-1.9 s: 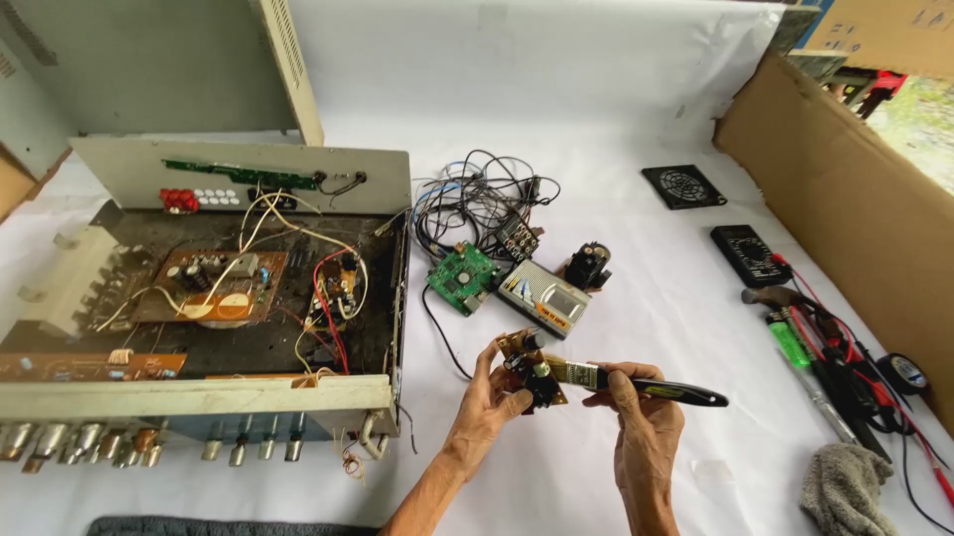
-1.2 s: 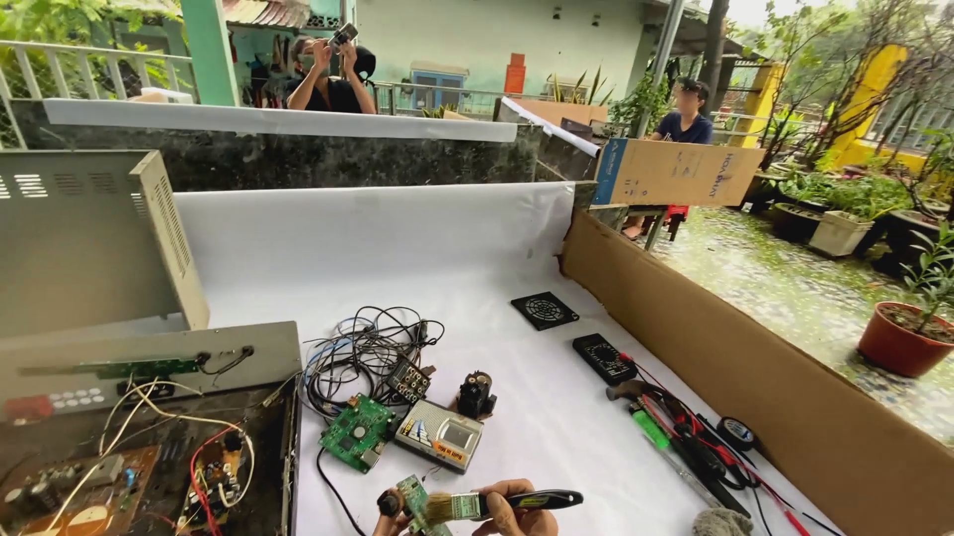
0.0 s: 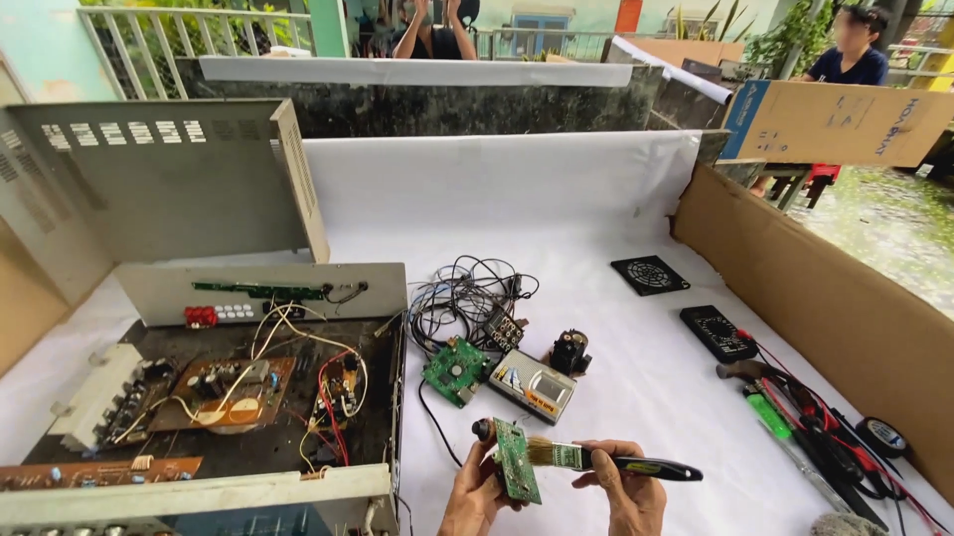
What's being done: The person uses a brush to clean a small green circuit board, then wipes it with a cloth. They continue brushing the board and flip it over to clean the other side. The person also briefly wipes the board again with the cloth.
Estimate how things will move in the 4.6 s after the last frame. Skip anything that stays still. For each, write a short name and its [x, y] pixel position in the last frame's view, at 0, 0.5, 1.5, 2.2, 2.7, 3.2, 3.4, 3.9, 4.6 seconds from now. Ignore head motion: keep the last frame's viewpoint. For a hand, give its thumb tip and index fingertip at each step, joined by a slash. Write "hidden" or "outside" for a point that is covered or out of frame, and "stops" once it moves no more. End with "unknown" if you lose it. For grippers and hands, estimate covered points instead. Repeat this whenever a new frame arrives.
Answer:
small green circuit board with black knob: [514, 460] [520, 467] [531, 483] [518, 466] [517, 464] [503, 452] [501, 451] [512, 458] [517, 459]
paintbrush with black handle: [611, 463] [597, 464] [607, 463] [590, 472] [590, 474] [587, 475] [589, 472] [595, 467] [598, 461]
left hand: [506, 464]/[498, 431] [514, 467]/[510, 427] [520, 488]/[532, 453] [508, 473]/[512, 432] [508, 471]/[504, 433] [497, 459]/[498, 426] [495, 456]/[497, 428] [504, 466]/[510, 436] [501, 461]/[509, 432]
right hand: [598, 452]/[592, 448] [579, 461]/[569, 457] [597, 454]/[587, 455] [571, 470]/[563, 469] [580, 473]/[572, 471] [569, 476]/[565, 477] [571, 469]/[565, 469] [580, 464]/[576, 463] [581, 447]/[575, 451]

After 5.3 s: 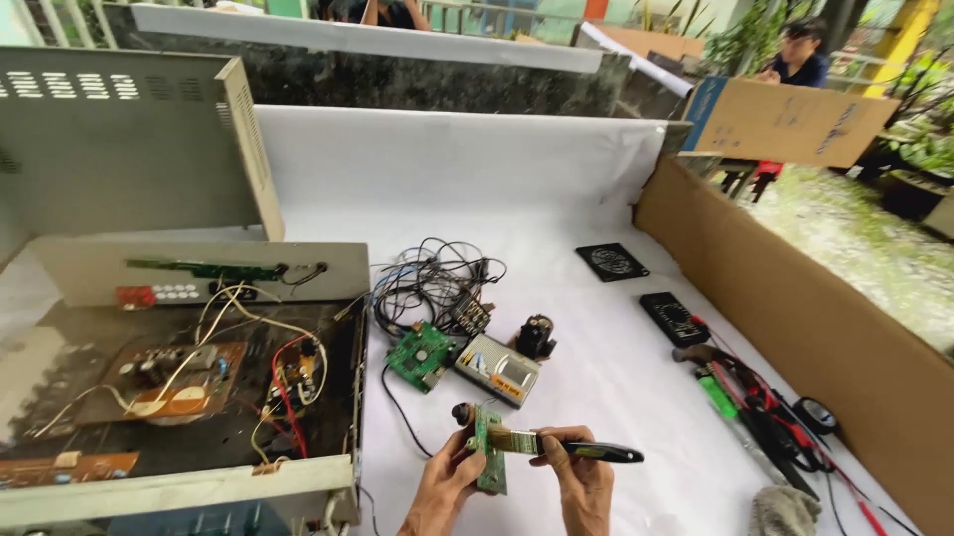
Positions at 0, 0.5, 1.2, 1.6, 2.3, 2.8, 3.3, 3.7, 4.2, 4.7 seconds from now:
small green circuit board with black knob: [487, 448] [500, 466] [495, 463] [495, 465] [496, 472] [501, 469] [494, 465] [488, 458] [475, 445] [477, 447]
paintbrush with black handle: [563, 447] [579, 448] [577, 448] [579, 450] [566, 452] [591, 450] [571, 453] [585, 453] [558, 459] [562, 458]
left hand: [483, 443]/[485, 419] [494, 468]/[504, 435] [486, 469]/[498, 432] [486, 469]/[497, 431] [489, 470]/[501, 438] [491, 473]/[505, 435] [486, 469]/[498, 431] [481, 465]/[490, 431] [467, 452]/[474, 422] [472, 453]/[479, 415]
right hand: [548, 439]/[538, 435] [561, 439]/[555, 433] [560, 442]/[555, 435] [564, 444]/[561, 438] [550, 450]/[548, 445] [577, 442]/[575, 435] [553, 448]/[551, 443] [564, 444]/[563, 441] [538, 458]/[531, 457] [542, 454]/[538, 453]

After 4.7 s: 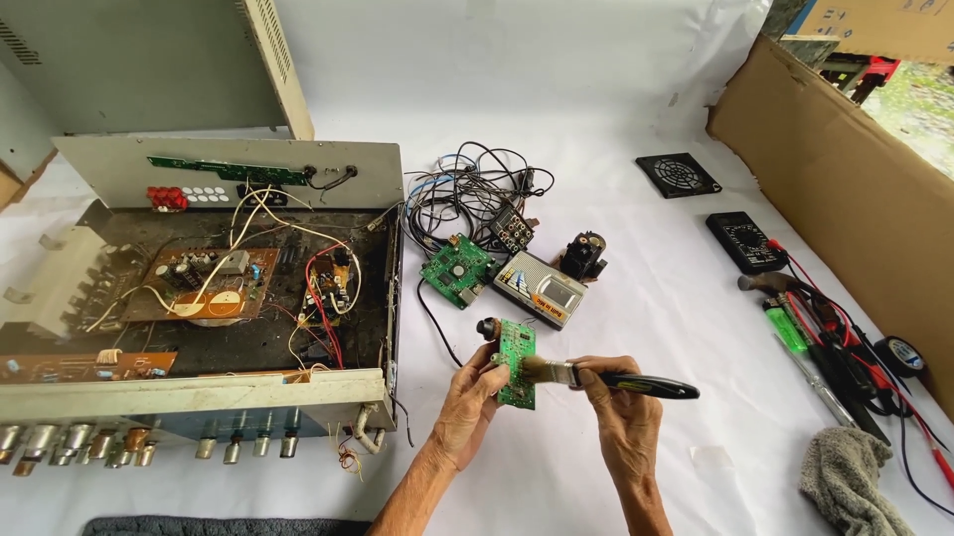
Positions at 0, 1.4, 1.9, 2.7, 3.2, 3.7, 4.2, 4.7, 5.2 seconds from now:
small green circuit board with black knob: [514, 362] [510, 360] [524, 381] [540, 424] [540, 428] [542, 434] [543, 437] [538, 425] [510, 370]
paintbrush with black handle: [608, 380] [620, 379] [658, 372] [655, 369] [655, 369] [647, 369] [641, 370] [640, 372] [654, 357]
left hand: [509, 367]/[517, 330] [495, 362]/[496, 322] [501, 382]/[521, 342] [512, 403]/[535, 392] [513, 404]/[538, 394] [520, 412]/[556, 412] [523, 412]/[560, 416] [520, 400]/[557, 401] [478, 359]/[522, 351]
right hand: [586, 374]/[581, 373] [595, 373]/[591, 369] [649, 360]/[639, 359] [653, 358]/[640, 359] [652, 358]/[638, 360] [644, 357]/[632, 358] [638, 358]/[626, 360] [634, 359]/[620, 362] [646, 347]/[640, 344]

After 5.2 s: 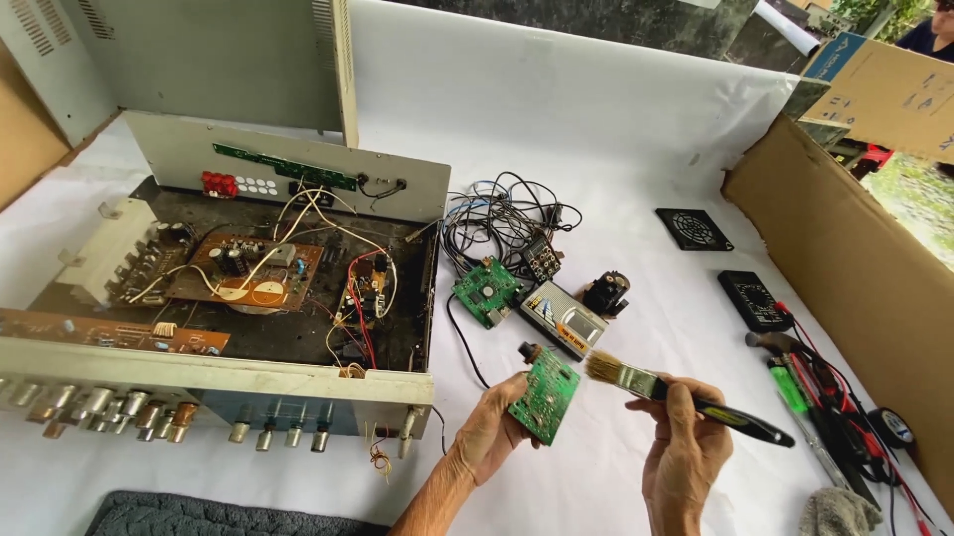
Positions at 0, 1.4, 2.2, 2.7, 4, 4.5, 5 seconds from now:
small green circuit board with black knob: [544, 395] [472, 359] [483, 367] stops
paintbrush with black handle: [686, 399] [548, 391] [606, 324] [689, 401] [703, 412] stops
gray cleaning cloth: [838, 514] [838, 514] [838, 514] [838, 514] [595, 414] [596, 425] [598, 438]
silver portable cassette player: [562, 320] [562, 320] [582, 305] stops
left hand: [518, 379]/[554, 377] [481, 365]/[459, 341] [502, 375]/[480, 349] stops
right hand: [679, 388]/[673, 385] [530, 411]/[525, 410] [592, 332]/[599, 305] [684, 404]/[686, 383] [607, 458]/[561, 434] unknown

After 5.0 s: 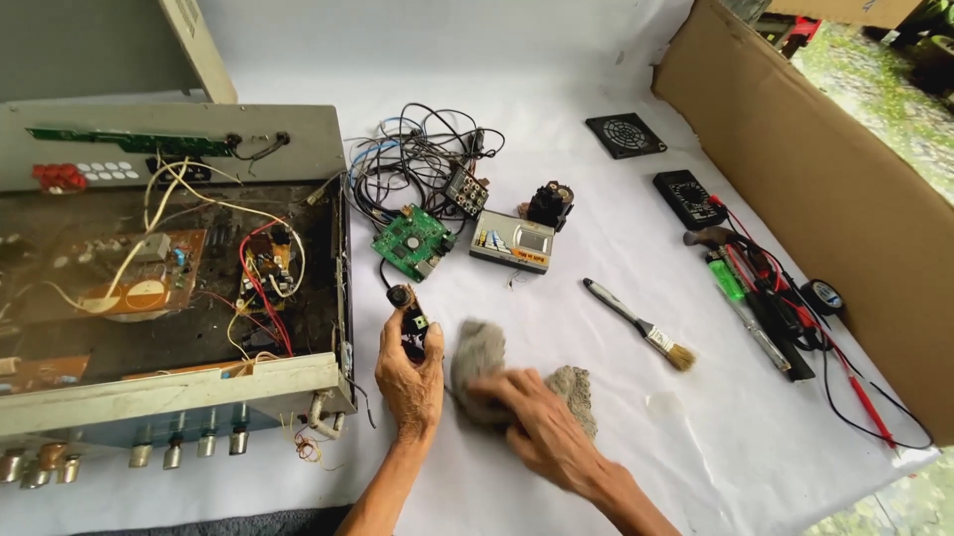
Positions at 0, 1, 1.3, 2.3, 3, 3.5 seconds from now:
small green circuit board with black knob: [413, 326] [444, 328] [480, 342] [476, 339] [481, 336] [480, 324]
paintbrush with black handle: [638, 323] [637, 327] [624, 314] [552, 344] [537, 351] [537, 333]
gray cleaning cloth: [519, 384] [831, 410] [831, 410] [831, 410] hidden hidden
left hand: [431, 330]/[408, 309] [457, 339]/[446, 309] [469, 341]/[482, 309] [468, 338]/[479, 308] [477, 336]/[484, 318] [478, 330]/[476, 309]
right hand: [525, 432]/[476, 392] [639, 339]/[632, 314] [607, 318]/[609, 302] [552, 335]/[528, 318] [542, 335]/[526, 318] [521, 334]/[522, 318]

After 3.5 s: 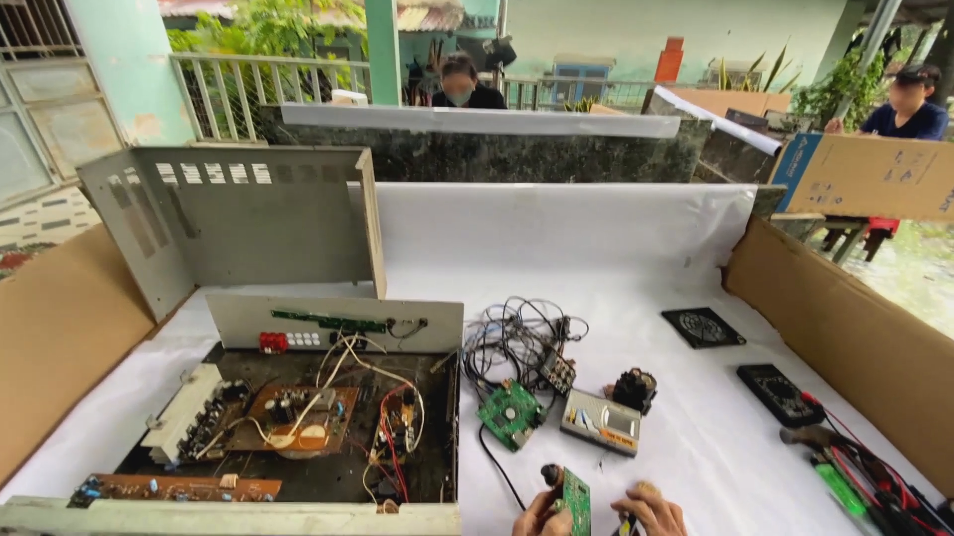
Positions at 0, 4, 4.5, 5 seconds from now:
small green circuit board with black knob: [572, 502] [486, 428] [472, 428] [515, 457]
left hand: [571, 508]/[568, 485] [544, 468]/[456, 392] [528, 467]/[445, 393] [574, 500]/[508, 418]

